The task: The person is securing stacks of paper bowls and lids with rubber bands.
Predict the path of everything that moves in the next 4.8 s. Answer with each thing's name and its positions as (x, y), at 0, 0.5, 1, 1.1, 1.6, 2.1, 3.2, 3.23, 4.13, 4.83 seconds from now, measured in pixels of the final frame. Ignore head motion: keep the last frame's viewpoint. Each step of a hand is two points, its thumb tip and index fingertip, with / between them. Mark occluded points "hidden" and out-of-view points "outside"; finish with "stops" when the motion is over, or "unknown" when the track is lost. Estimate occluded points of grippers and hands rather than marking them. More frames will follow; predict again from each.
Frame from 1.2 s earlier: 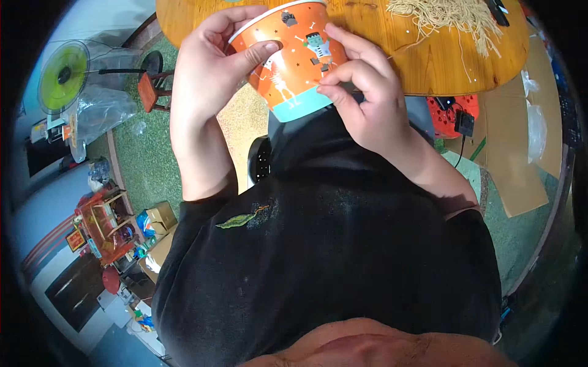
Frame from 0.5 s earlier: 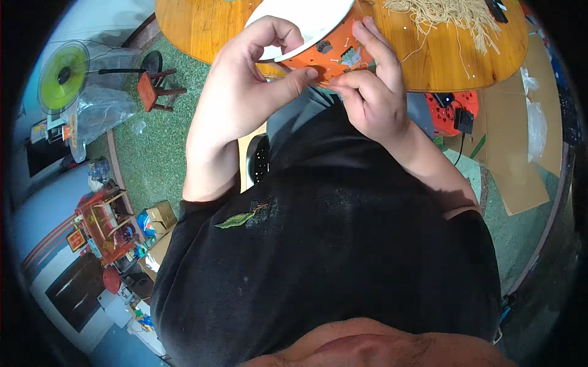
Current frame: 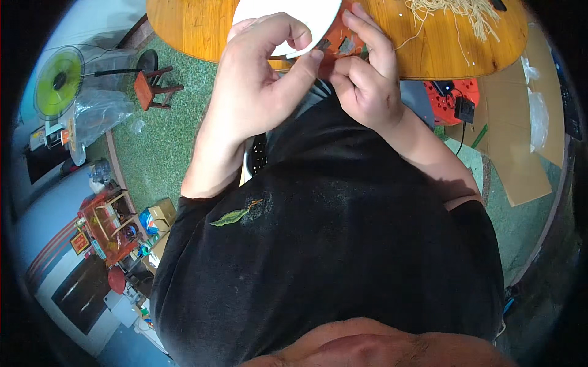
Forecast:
orange patterned paper bowl: (299, 26) (299, 23) (295, 21) (295, 23) (294, 22) (307, 21) (307, 21) (307, 21) (320, 19) (321, 14)
short piece of beige string: (320, 70) (321, 65) (330, 39) (328, 39) (324, 38) (323, 36) (332, 42) (332, 43) (351, 41) (363, 40)
left hand: (314, 63)/(299, 50) (313, 50)/(306, 36) (320, 46)/(318, 22) (320, 47)/(317, 23) (314, 47)/(316, 24) (293, 25)/(315, 9) (308, 25)/(317, 19) (313, 28)/(322, 23) (341, 47)/(345, 29) (353, 48)/(357, 44)
right hand: (334, 63)/(344, 66) (335, 61)/(345, 62) (341, 46)/(349, 48) (338, 44)/(347, 47) (332, 43)/(339, 48) (329, 43)/(330, 43) (340, 61)/(343, 56) (339, 61)/(343, 55) (381, 36)/(392, 34) (369, 28)/(379, 23)

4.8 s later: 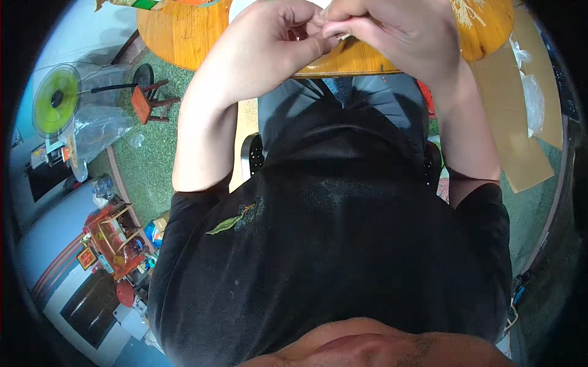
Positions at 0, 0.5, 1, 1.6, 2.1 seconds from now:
short piece of beige string: (338, 35) (341, 27) (329, 21) (328, 21) (331, 25)
left hand: (331, 45)/(335, 40) (331, 22)/(331, 25) (326, 19)/(326, 24) (329, 18)/(329, 20) (320, 39)/(318, 28)
right hand: (341, 23)/(348, 15) (347, 45)/(360, 44) (341, 30)/(351, 21) (335, 26)/(338, 29) (339, 26)/(334, 33)

